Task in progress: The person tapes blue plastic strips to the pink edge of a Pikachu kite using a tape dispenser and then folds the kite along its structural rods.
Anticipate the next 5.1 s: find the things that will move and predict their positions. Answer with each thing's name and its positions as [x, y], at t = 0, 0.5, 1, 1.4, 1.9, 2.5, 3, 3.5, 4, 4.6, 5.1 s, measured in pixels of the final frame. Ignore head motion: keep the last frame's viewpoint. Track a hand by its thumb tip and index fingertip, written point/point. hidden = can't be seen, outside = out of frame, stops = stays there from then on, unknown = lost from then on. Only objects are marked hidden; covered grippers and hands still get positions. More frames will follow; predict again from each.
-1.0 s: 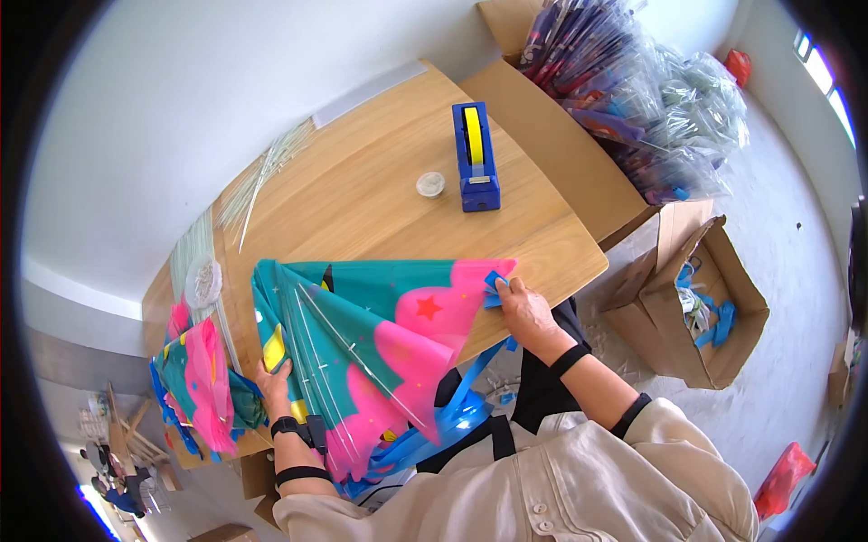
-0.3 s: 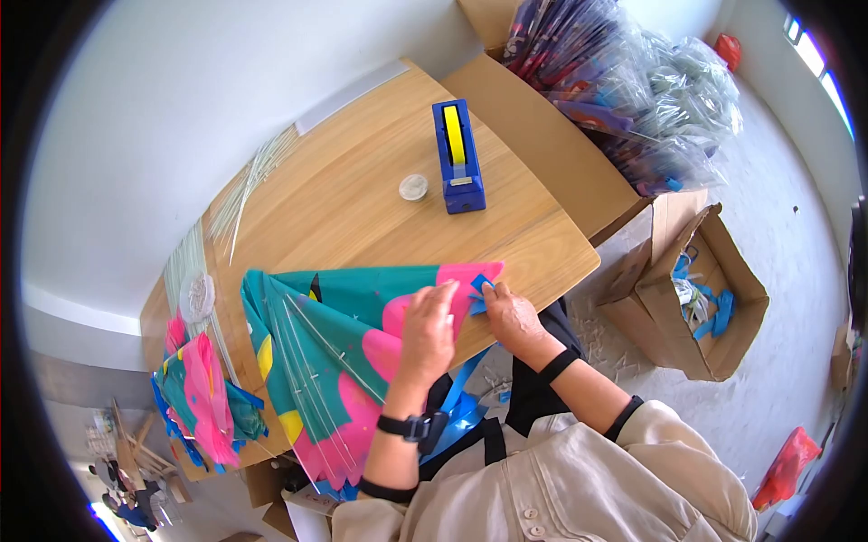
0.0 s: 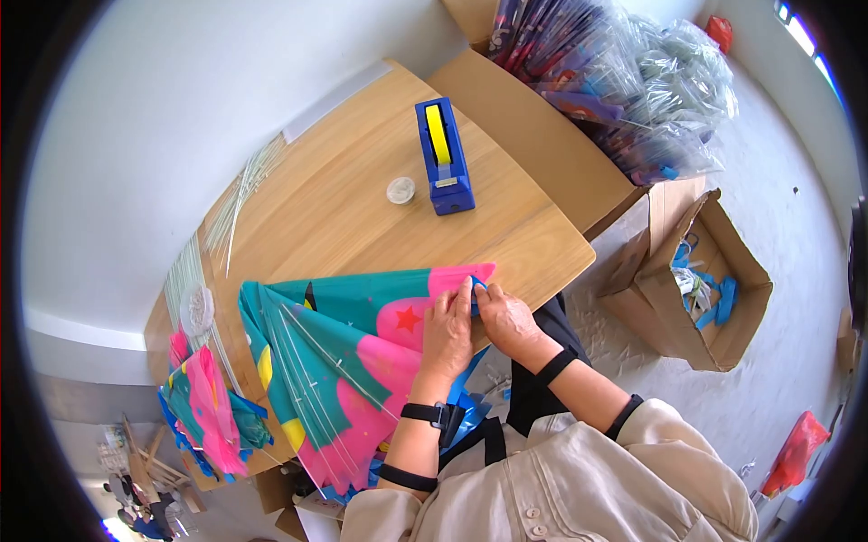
piece of clear tape: hidden hidden hidden hidden [437, 167] [444, 193] [457, 217] [478, 272] hidden hidden hidden
left hand: [464, 320]/[467, 281] [455, 317]/[458, 272] [412, 194]/[402, 176] [432, 178]/[413, 167] [435, 170]/[418, 163] [442, 198]/[432, 197] [456, 216]/[450, 217] [469, 265]/[478, 258] [476, 269]/[484, 257] [463, 275]/[455, 240] [428, 303]/[444, 266]
right hand: [484, 310]/[483, 292] [482, 309]/[483, 290] [483, 308]/[485, 286] [483, 307]/[485, 284] [485, 310]/[485, 283] [486, 311]/[487, 286] [484, 310]/[484, 287] [484, 307]/[485, 285] [483, 307]/[484, 285] [491, 313]/[483, 285] [494, 347]/[478, 324]

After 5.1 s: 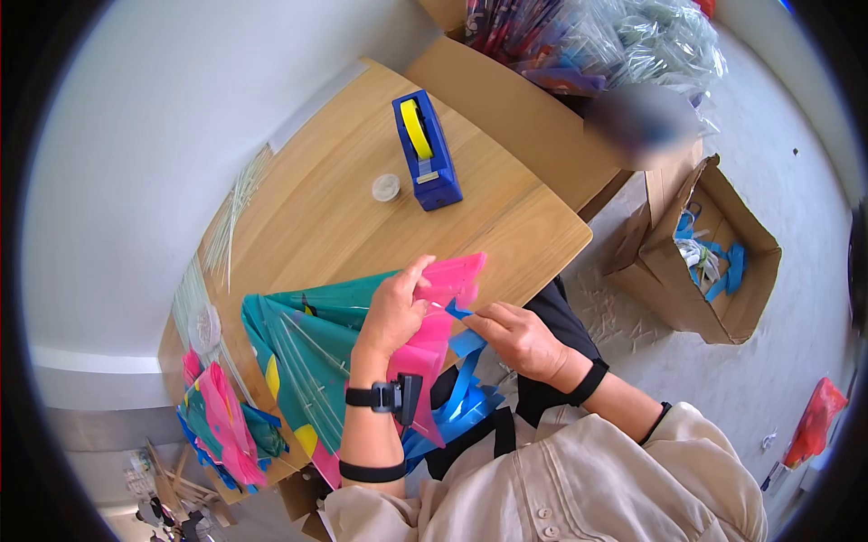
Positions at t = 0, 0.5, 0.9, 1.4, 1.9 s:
bunch of blue plastic strips: [467, 377] [476, 369] [489, 358] [481, 359] [482, 348]
left hand: [419, 300]/[431, 260] [395, 421]/[393, 417] [475, 304]/[471, 306] [418, 262]/[411, 254] [386, 203]/[384, 187]
right hand: [489, 339]/[469, 318] [496, 304]/[484, 317] [489, 308]/[478, 322] [493, 306]/[490, 316] [495, 285]/[493, 299]

